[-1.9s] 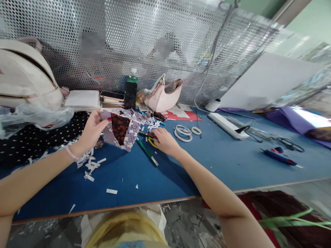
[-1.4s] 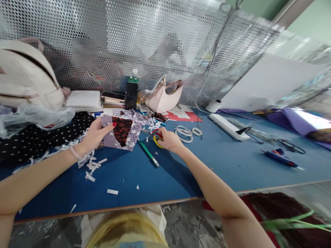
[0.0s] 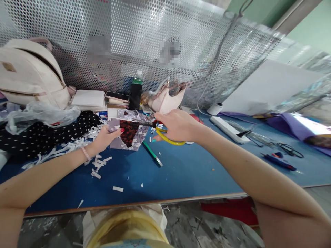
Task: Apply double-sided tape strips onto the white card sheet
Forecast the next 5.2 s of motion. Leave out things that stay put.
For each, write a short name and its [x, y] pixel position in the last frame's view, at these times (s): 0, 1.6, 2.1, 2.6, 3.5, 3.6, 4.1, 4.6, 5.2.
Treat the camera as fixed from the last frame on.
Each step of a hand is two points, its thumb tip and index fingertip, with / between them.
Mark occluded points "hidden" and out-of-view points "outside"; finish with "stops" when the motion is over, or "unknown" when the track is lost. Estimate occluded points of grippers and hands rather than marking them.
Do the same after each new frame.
purple floral card with dark red lace patch: [128, 134] [128, 133] [128, 134] [128, 134] [125, 130] [123, 129] [96, 98] [97, 105] [106, 109]
red and yellow handled scissors: [159, 128] [164, 127] [159, 128] [158, 128] [164, 132] [162, 136] [160, 135] [166, 133] [166, 133]
purple floral fabric card: [128, 114] [128, 114] [128, 114] [128, 114] [128, 114] [128, 114] [128, 114] [127, 118] [131, 103]
left hand: [123, 130]/[115, 135] [126, 130]/[117, 135] [125, 131]/[114, 135] [125, 131]/[113, 136] [124, 131]/[123, 128] [122, 129]/[122, 126] [94, 101]/[94, 92] [94, 107]/[94, 101] [104, 112]/[104, 107]
right hand: [152, 138]/[159, 123] [153, 133]/[161, 122] [150, 135]/[158, 121] [148, 137]/[158, 122] [160, 132]/[165, 131] [160, 136]/[163, 135] [161, 137]/[160, 133] [129, 129]/[125, 121] [137, 109]/[133, 110]

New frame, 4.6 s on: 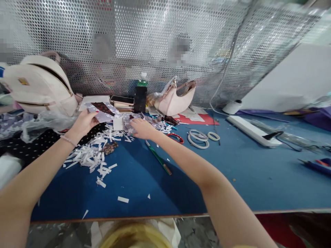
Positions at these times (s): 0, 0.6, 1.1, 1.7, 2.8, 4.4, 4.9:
purple floral card with dark red lace patch: [101, 111] [110, 115] [119, 120] [119, 121] [119, 121] hidden hidden
purple floral fabric card: [130, 124] [134, 108] [135, 119] [136, 119] [137, 129] stops
white square card sheet: hidden hidden hidden [96, 102] [87, 82] [130, 108] [144, 125]
white card sheet: hidden hidden hidden hidden [117, 108] [129, 121] [131, 117]
left hand: [99, 113]/[99, 107] [109, 117]/[109, 113] [114, 113]/[116, 109] [102, 114]/[99, 107] [63, 87]/[75, 91] [115, 119]/[123, 113] [128, 135]/[135, 132]
right hand: [134, 134]/[131, 125] [142, 113]/[139, 114] [137, 111]/[133, 113] [132, 129]/[130, 121] [128, 109]/[128, 115] [140, 125]/[140, 116] [155, 117]/[153, 118]

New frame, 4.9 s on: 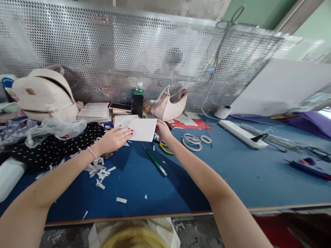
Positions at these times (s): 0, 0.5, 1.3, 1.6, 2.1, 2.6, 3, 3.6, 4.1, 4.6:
green utility knife: [155, 160] [155, 160] [155, 160] [155, 160] [155, 160] [155, 160] [155, 160] [155, 160] [153, 161] [156, 146]
white square card sheet: [141, 130] [136, 158] [137, 160] [138, 162] [139, 162] [138, 139] [132, 138] [124, 131] [114, 133] [119, 138]
left hand: [126, 139]/[133, 137] [125, 177]/[135, 177] [126, 175]/[137, 175] [126, 176]/[136, 176] [124, 174]/[136, 178] [122, 154]/[119, 134] [125, 159]/[115, 130] [121, 154]/[111, 126] [117, 163]/[112, 131] [120, 168]/[117, 135]
right hand: [151, 122]/[149, 123] [149, 146]/[151, 151] [151, 147]/[152, 150] [157, 139]/[157, 143] [156, 134]/[154, 137] [157, 131]/[158, 137] [150, 141]/[151, 143] [153, 138]/[152, 142] [149, 163]/[157, 163] [153, 141]/[156, 146]

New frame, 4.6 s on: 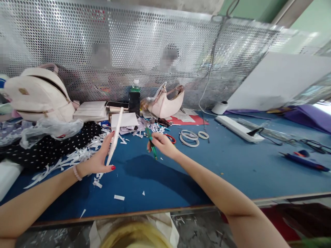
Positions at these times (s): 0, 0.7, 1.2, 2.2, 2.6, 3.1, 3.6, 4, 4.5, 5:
green utility knife: [151, 143] [153, 135] [154, 133] [151, 134] [154, 139] [157, 134] stops
white square card sheet: [115, 136] [128, 143] [129, 145] [132, 148] [133, 155] [133, 160] [136, 166] [139, 163] [142, 165] [143, 165]
thin white double-sided tape roll: [189, 136] [189, 136] [189, 136] [189, 136] [189, 136] [189, 136] [189, 136] [189, 136] [189, 135] [163, 135]
left hand: [117, 166]/[113, 133] [120, 166]/[119, 136] [120, 167]/[120, 136] [121, 171]/[124, 140] [122, 177]/[128, 147] [121, 179]/[129, 153] [121, 175]/[131, 156] [118, 164]/[129, 166] [108, 161]/[130, 168] [118, 162]/[129, 168]
right hand: [150, 138]/[152, 143] [155, 139]/[149, 135] [156, 136]/[149, 132] [155, 137]/[148, 133] [154, 141]/[153, 135] [158, 136]/[157, 133] [157, 137]/[154, 132] [161, 134]/[157, 130] [185, 132]/[186, 135] [156, 132]/[157, 134]

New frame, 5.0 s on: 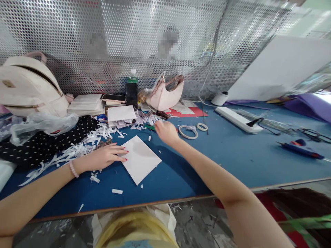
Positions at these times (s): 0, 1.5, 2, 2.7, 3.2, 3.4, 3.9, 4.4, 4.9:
thin white double-sided tape roll: [161, 127] [125, 145] stops
left hand: [115, 157]/[127, 162] [119, 156]/[121, 150] stops
right hand: [154, 125]/[155, 127] [131, 158]/[127, 144] [131, 159]/[129, 145] [131, 159]/[132, 148] [131, 159]/[132, 150] [130, 160]/[132, 150] [131, 159]/[133, 149] [131, 160]/[133, 150] [132, 158]/[139, 151]

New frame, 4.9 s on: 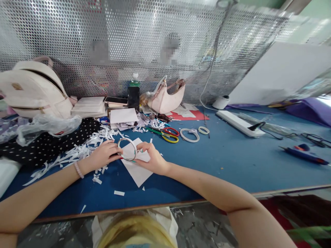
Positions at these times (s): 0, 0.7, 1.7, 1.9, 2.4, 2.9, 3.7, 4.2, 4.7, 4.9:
white square card sheet: [139, 165] [139, 165] [139, 165] [139, 165] [139, 165] [139, 165] [141, 164] [140, 174] [142, 176] [142, 176]
thin white double-sided tape roll: [127, 149] [126, 144] [127, 144] [126, 144] [134, 143] [142, 143] [162, 156] [157, 152] [157, 156] [159, 155]
left hand: [122, 155]/[122, 154] [120, 152]/[119, 153] [120, 152]/[119, 152] [121, 152]/[119, 152] [120, 155]/[127, 149] [121, 156]/[127, 153] [121, 157]/[127, 155] [120, 161]/[128, 163] [145, 151]/[145, 154] [151, 150]/[149, 155]
right hand: [134, 160]/[141, 152] [138, 149]/[149, 145] [139, 147]/[140, 146] [139, 147]/[140, 146] [154, 130]/[155, 130] [156, 127]/[159, 126] [159, 130]/[159, 128] [156, 133]/[156, 132] [153, 134]/[153, 134] [152, 135]/[152, 134]

